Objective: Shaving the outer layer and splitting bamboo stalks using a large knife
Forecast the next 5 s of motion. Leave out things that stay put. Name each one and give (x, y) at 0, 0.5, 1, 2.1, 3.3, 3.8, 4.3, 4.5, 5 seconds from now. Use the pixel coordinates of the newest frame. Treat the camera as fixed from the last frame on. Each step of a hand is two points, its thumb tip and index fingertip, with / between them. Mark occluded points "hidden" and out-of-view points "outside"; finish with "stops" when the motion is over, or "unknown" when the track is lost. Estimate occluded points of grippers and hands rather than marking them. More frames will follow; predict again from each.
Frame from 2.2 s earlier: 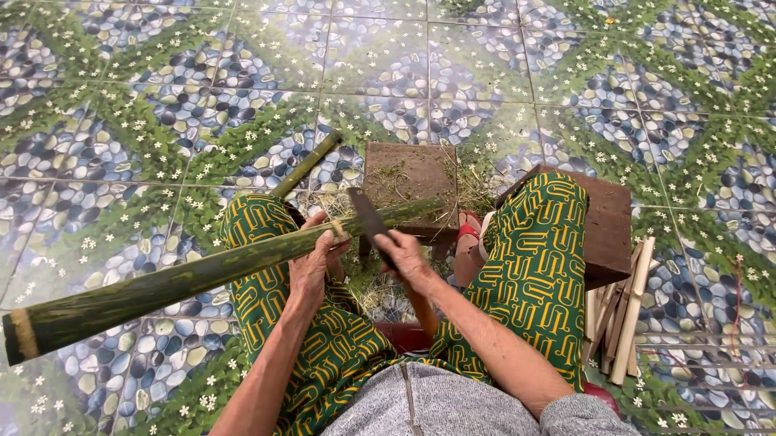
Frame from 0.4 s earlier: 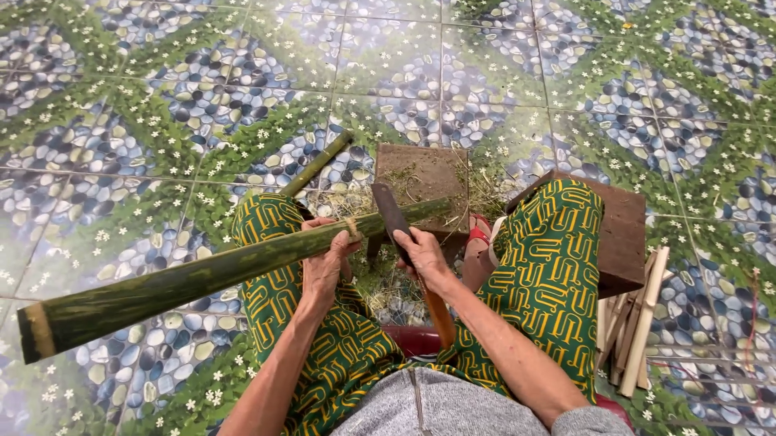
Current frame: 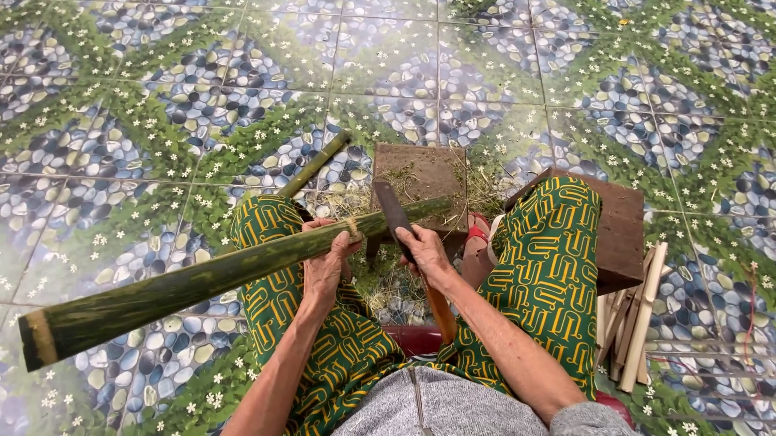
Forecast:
large knife with wooden handle: (413, 253) (405, 258) (410, 258) (411, 257) (405, 260) (410, 258) (449, 244) (437, 241) (400, 260)
right hand: (396, 228)/(399, 242) (384, 237)/(386, 248) (389, 232)/(393, 245) (395, 233)/(397, 240) (384, 234)/(386, 246) (395, 231)/(395, 244) (438, 216)/(436, 224) (421, 216)/(422, 225) (379, 238)/(382, 247)

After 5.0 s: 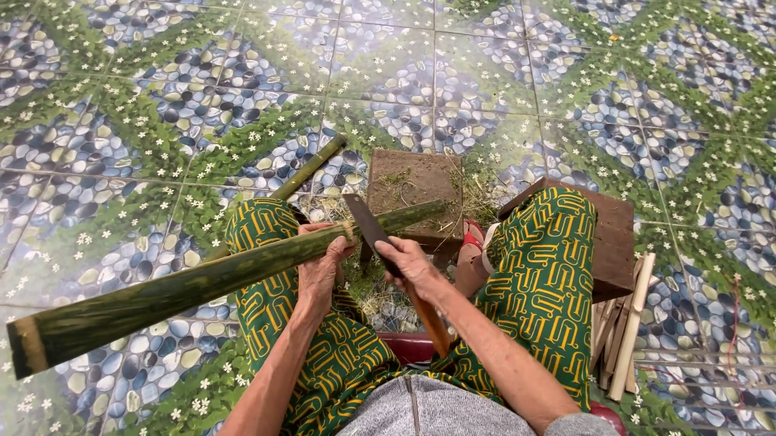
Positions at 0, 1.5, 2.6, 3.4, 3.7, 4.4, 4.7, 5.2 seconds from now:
large knife with wooden handle: (396, 266) (401, 261) (391, 265) (393, 268) (430, 257) (431, 257) (424, 256) (442, 256)
right hand: (376, 243)/(379, 252) (384, 234)/(386, 245) (371, 240)/(373, 250) (370, 245)/(374, 257) (415, 231)/(416, 240) (420, 229)/(419, 238) (409, 230)/(410, 236) (428, 230)/(428, 236)

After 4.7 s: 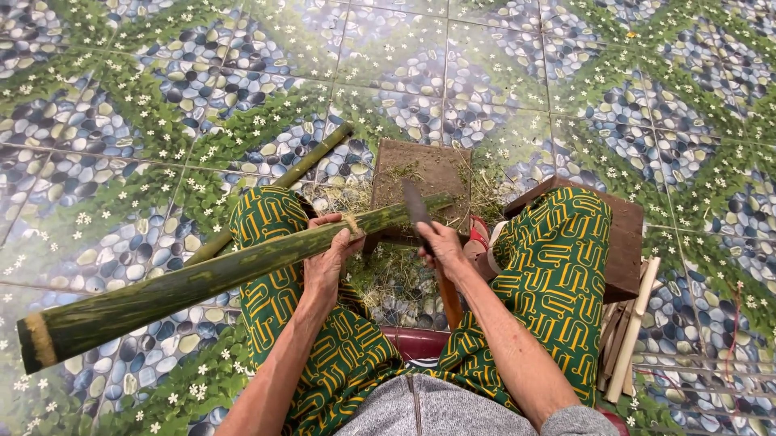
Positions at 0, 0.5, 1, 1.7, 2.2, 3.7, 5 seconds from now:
large knife with wooden handle: (432, 251) (449, 252) (431, 248) (448, 240) (431, 240) (450, 239) (444, 229)
right hand: (417, 224)/(417, 230) (436, 224)/(435, 231) (415, 224)/(416, 229) (441, 250)/(439, 231) (427, 246)/(429, 224) (439, 245)/(445, 230) (440, 234)/(442, 211)

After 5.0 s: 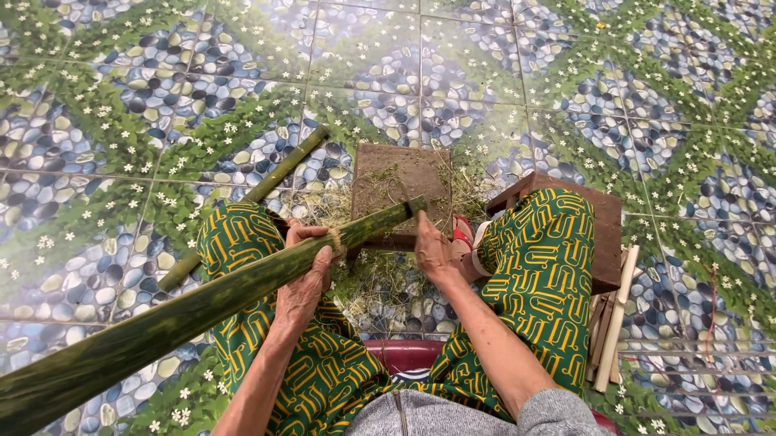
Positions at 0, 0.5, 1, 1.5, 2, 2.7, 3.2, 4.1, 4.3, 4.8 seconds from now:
split green bamboo piece: (226, 296) (238, 311) (228, 298) (226, 292) (222, 295) (220, 291) stops
large knife with wooden handle: (426, 235) (439, 239) (427, 239) (410, 243) (428, 239) (425, 237) (419, 237) (429, 239) stops
right hand: (422, 240)/(423, 217) (430, 251)/(433, 232) (419, 237)/(414, 228) (410, 251)/(409, 247) (422, 249)/(421, 244) (417, 246)/(418, 239) (414, 251)/(416, 243) (417, 235)/(419, 245) (418, 234)/(420, 246) (419, 242)/(420, 240)

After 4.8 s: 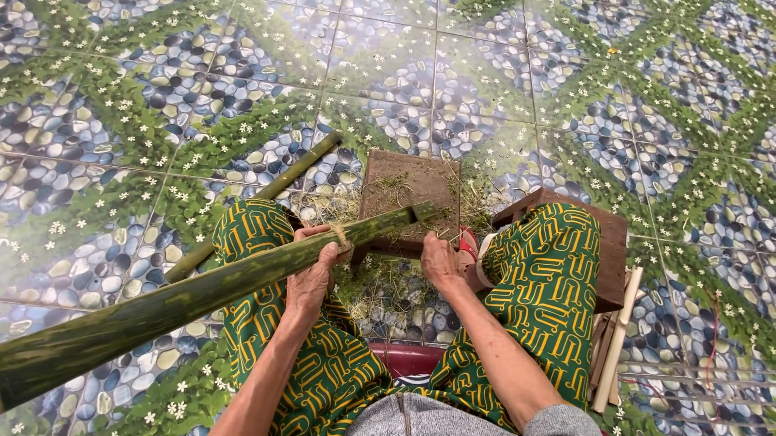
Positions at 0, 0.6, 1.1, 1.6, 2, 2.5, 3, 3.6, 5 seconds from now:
large knife with wooden handle: (433, 245) (440, 246) (429, 244) (435, 243) (421, 246) (407, 253) (423, 252) (410, 251) (427, 255)
right hand: (426, 248)/(426, 246) (432, 247)/(434, 252) (423, 231)/(423, 249) (425, 261)/(432, 244) (422, 243)/(416, 238) (409, 267)/(406, 244) (413, 263)/(413, 255) (409, 268)/(410, 254) (414, 253)/(416, 242)

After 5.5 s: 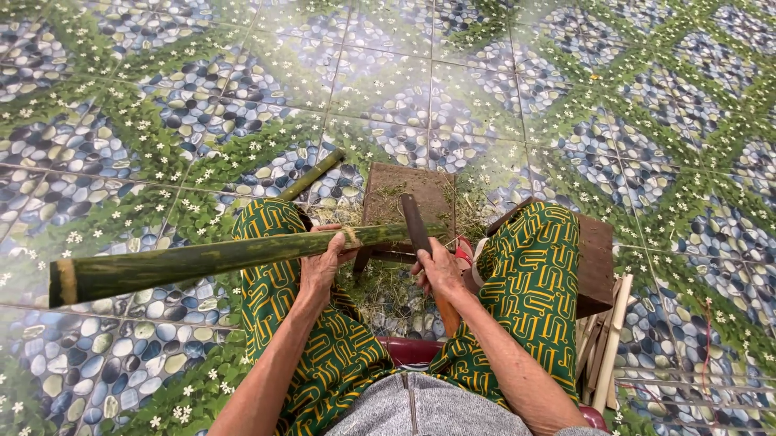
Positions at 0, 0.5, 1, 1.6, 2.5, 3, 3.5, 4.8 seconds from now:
split green bamboo piece: (255, 252) (253, 252) (253, 252) (255, 255) (271, 263) stops
large knife with wooden handle: (429, 262) (415, 275) (422, 272) (405, 275) (416, 276) (416, 278) (418, 273) (420, 279)
left hand: (342, 233)/(341, 227) (340, 234)/(339, 227) (338, 236)/(335, 228) (340, 237)/(338, 228) (340, 239)/(357, 247) (434, 279)/(423, 339) unknown
right hand: (420, 251)/(416, 247) (405, 251)/(403, 254) (410, 251)/(409, 254) (393, 252)/(392, 257) (405, 253)/(403, 256) stops

